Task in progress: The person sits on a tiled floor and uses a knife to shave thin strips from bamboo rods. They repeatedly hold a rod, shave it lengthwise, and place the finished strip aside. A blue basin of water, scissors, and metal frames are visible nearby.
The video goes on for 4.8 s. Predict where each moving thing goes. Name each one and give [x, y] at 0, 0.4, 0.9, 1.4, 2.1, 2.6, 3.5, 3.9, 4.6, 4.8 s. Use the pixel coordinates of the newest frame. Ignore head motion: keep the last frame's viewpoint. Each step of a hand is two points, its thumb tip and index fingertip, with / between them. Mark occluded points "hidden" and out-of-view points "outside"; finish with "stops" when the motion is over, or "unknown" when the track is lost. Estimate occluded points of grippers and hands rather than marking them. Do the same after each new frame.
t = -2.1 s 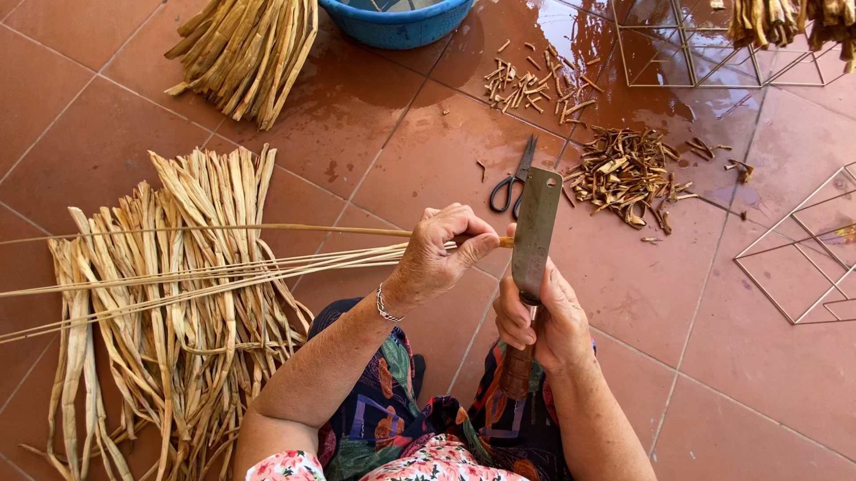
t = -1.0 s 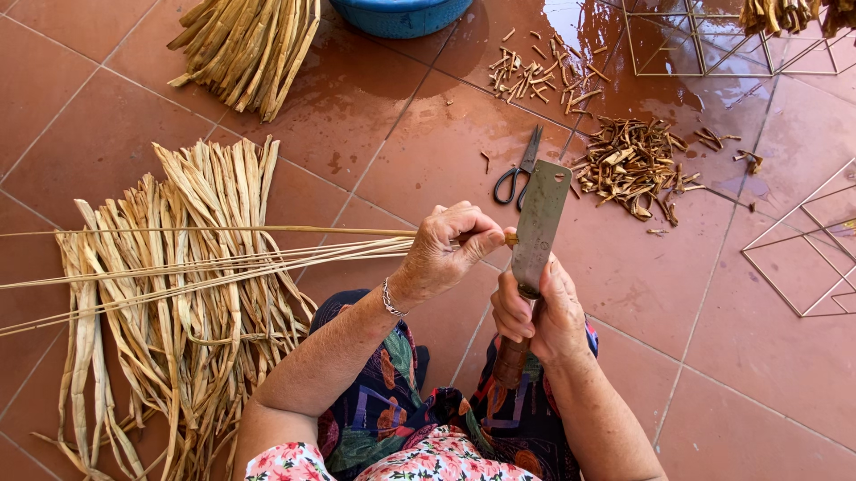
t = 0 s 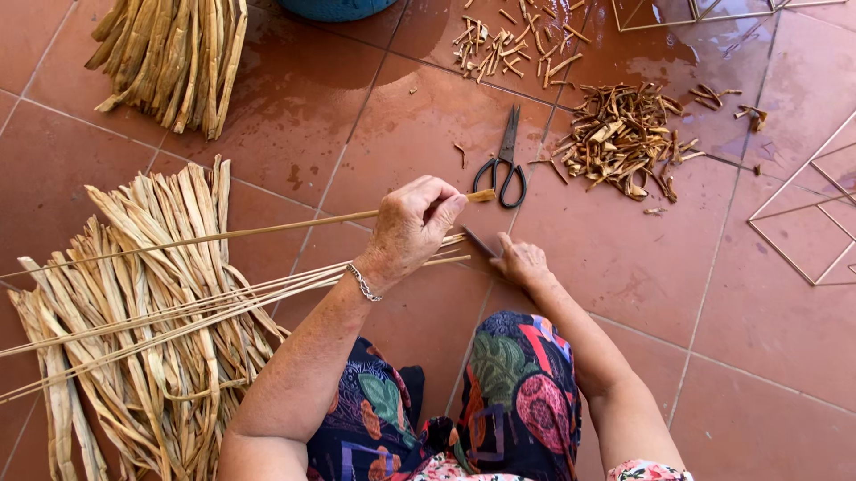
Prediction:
wooden-handled knife: [492, 257] [510, 245] stops
black scissors: [504, 158] [504, 155] [524, 179] [528, 240] [522, 236] [522, 238] [517, 240] [519, 241] stops
long bamboo rod: [261, 230] [260, 222] [242, 220] [248, 228] [248, 238] [251, 241] [252, 249] [256, 245] stops
left hand: [461, 198]/[453, 199] [460, 191]/[455, 192] [462, 180]/[456, 183] [486, 163]/[483, 165] [500, 191]/[495, 186] [499, 196]/[497, 191] [498, 198]/[495, 194] [499, 203]/[499, 199] stops
right hand: [488, 253]/[496, 222] [481, 188]/[499, 169] [502, 172]/[523, 164] [510, 253]/[528, 203] [493, 248]/[521, 211] [504, 248]/[517, 221] [493, 249]/[510, 214] [508, 252]/[514, 226] [495, 253]/[515, 223] [504, 254]/[517, 227]

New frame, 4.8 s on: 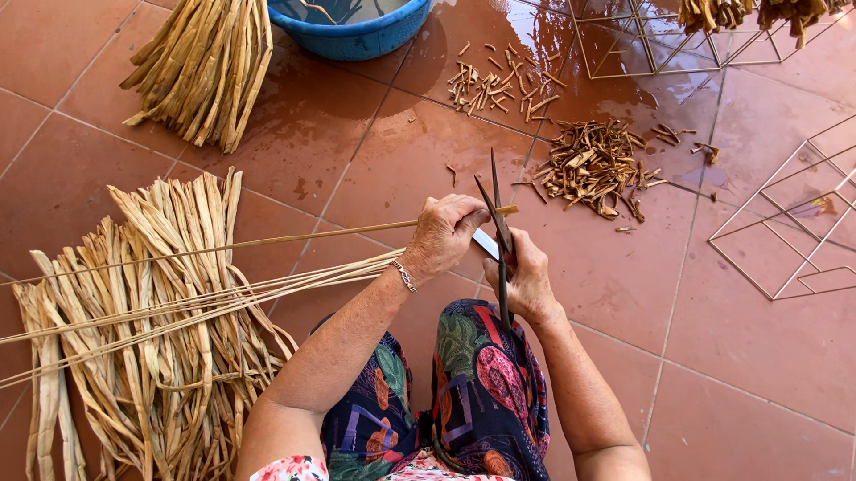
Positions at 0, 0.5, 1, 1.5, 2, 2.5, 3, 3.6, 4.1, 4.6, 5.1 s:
wooden-handled knife: [494, 251] [494, 251] [494, 251] [494, 251] [494, 251] [494, 251] [509, 256] [523, 308] [510, 354] [517, 350] [503, 355]
black scissors: [503, 237] [507, 234] [504, 237] [501, 236] [542, 226] [563, 252] stops
long bamboo rod: [267, 240] [268, 237] [270, 240] [269, 240] [246, 238] [272, 233] [247, 233] [240, 256] [241, 263] [255, 260] [246, 264]
left hand: [487, 215]/[487, 214] [488, 212]/[487, 210] [486, 214]/[486, 213] [484, 215]/[484, 214] [475, 210]/[477, 209] [465, 216]/[461, 212] [460, 216]/[458, 216] [458, 256]/[458, 252] [458, 280]/[458, 276] [462, 284]/[460, 281] [466, 288]/[462, 284]
right hand: [489, 260]/[501, 236] [500, 253]/[506, 230] [483, 257]/[502, 230] [495, 259]/[499, 239] [525, 239]/[552, 209] [561, 257]/[563, 244] [497, 264]/[499, 237] [522, 284]/[479, 246] [514, 304]/[463, 274] [512, 313]/[461, 276] [511, 312]/[468, 275]

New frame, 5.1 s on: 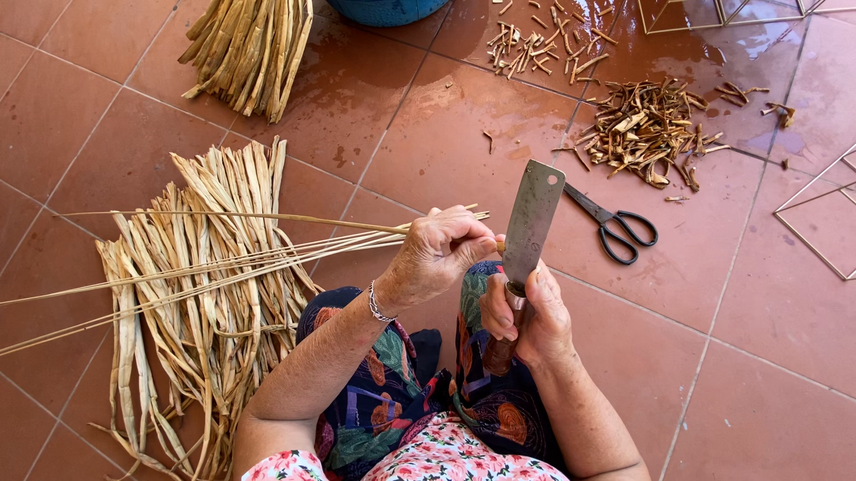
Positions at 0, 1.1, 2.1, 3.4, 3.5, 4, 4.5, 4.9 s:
wooden-handled knife: [519, 270] [516, 279] [559, 269] [514, 241] [517, 231] [576, 194] [476, 227] [479, 224]
long bamboo rod: [288, 216] [289, 235] [305, 241] [291, 233] [295, 235] [307, 212] [555, 138] [341, 214]
thin pale bamboo strip: hidden hidden hidden hidden hidden [303, 81] [542, 90] [685, 95]
left hand: [497, 247]/[493, 243] [502, 257]/[509, 248] [503, 245]/[499, 251] [518, 181]/[510, 172] [503, 158]/[497, 156] outside/[219, 13] [644, 8]/outside [587, 162]/[564, 99]
right hand: [542, 271]/[500, 235] [565, 258]/[500, 243] [581, 244]/[504, 243] [528, 183]/[506, 223] [536, 182]/[505, 193] [606, 151]/[571, 145] [507, 160]/[480, 186] [491, 177]/[477, 196]

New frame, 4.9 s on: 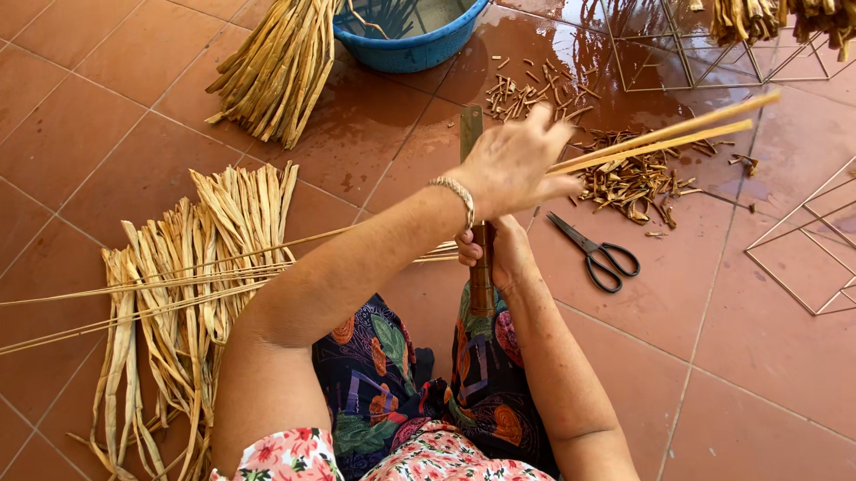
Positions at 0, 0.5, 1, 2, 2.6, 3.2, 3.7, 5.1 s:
wooden-handled knife: [477, 220] [523, 188] [586, 188] [480, 221] [536, 188] [474, 179] [473, 211] [481, 176]
long bamboo rod: [348, 228] [424, 202] [381, 194] [378, 218] [406, 195] [428, 179] [517, 143] [456, 164]
thin pale bamboo strip: [655, 136] [419, 91] [330, 76] [658, 80] [317, 94] [456, 73] [639, 97] [322, 115]
left hand: [573, 191]/[553, 136] [448, 106]/[449, 110] outside/[224, 11] [537, 165]/[522, 145] [290, 65]/[301, 73] [407, 15]/[425, 23] [522, 155]/[501, 123] [306, 83]/[322, 91]
right hand: [487, 203]/[474, 219] [537, 171]/[516, 178] [604, 167]/[575, 169] [479, 191]/[475, 207] [547, 169]/[531, 177] [486, 162]/[470, 190] [467, 177]/[463, 193] [487, 155]/[470, 162]

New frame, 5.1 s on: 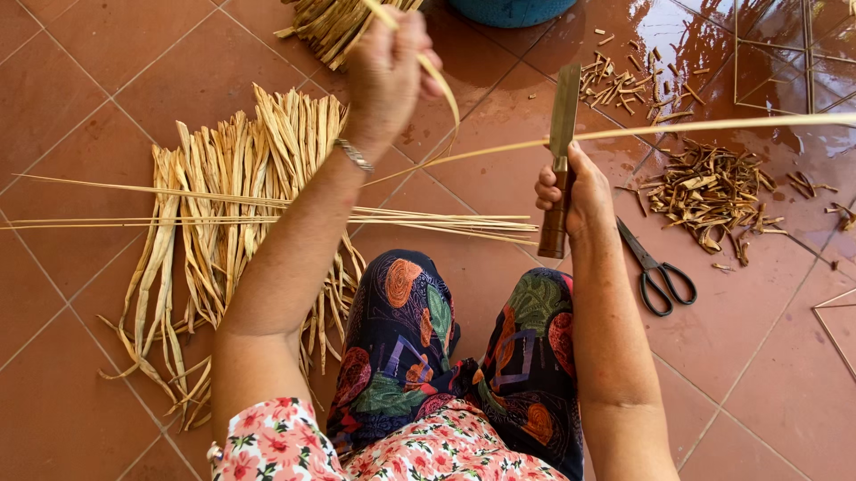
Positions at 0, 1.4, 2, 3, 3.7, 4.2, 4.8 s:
wooden-handled knife: [559, 162] [550, 189] [525, 178] [488, 198] [448, 236] [442, 258] [491, 287]
long bamboo rod: [535, 143] [585, 157] [662, 124] [723, 109] [598, 121] [562, 181] [526, 239]
thin pale bamboo strip: [417, 56] [463, 59] [492, 49] [678, 70] [612, 118] [540, 175] [494, 212]
left hand: [413, 15]/[424, 28] [484, 55]/[479, 66] [509, 55]/[503, 63] [587, 129]/[563, 140] [591, 124]/[585, 135] [561, 104]/[557, 112] [356, 163]/[356, 157]
right hand: [573, 141]/[551, 144] [550, 162]/[545, 168] [526, 153]/[516, 141] [484, 174]/[487, 188] [446, 217]/[435, 218] [440, 241]/[430, 233] [487, 275]/[479, 274]

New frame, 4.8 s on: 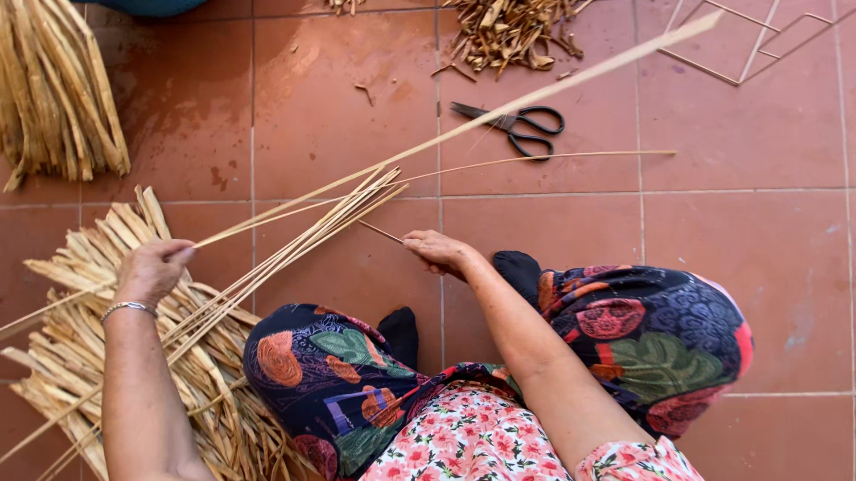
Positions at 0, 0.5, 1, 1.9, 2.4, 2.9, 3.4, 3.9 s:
wooden-handled knife: [408, 243] [462, 219] [474, 172] [624, 98] [391, 178] [420, 160] [391, 187] [403, 205]
long bamboo rod: [401, 180] [401, 180] [344, 236] [271, 178] [217, 294] [164, 260] [140, 306] [130, 306]
thin pale bamboo strip: [361, 175] [304, 218] [296, 214] [281, 228] [299, 221] [268, 235] [272, 233] [255, 242]
left hand: [199, 245]/[196, 239] [227, 220]/[226, 213] [384, 216]/[384, 214] [110, 214]/[121, 226] [294, 209]/[280, 183] [340, 150]/[345, 147] [350, 163]/[353, 159] [358, 185]/[358, 177]
right hand: [394, 240]/[391, 241] [444, 193]/[433, 188] [470, 161]/[465, 139] [649, 97]/[614, 39] [400, 158]/[368, 159] [432, 142]/[390, 115] [400, 167]/[361, 144] [417, 194]/[361, 176]

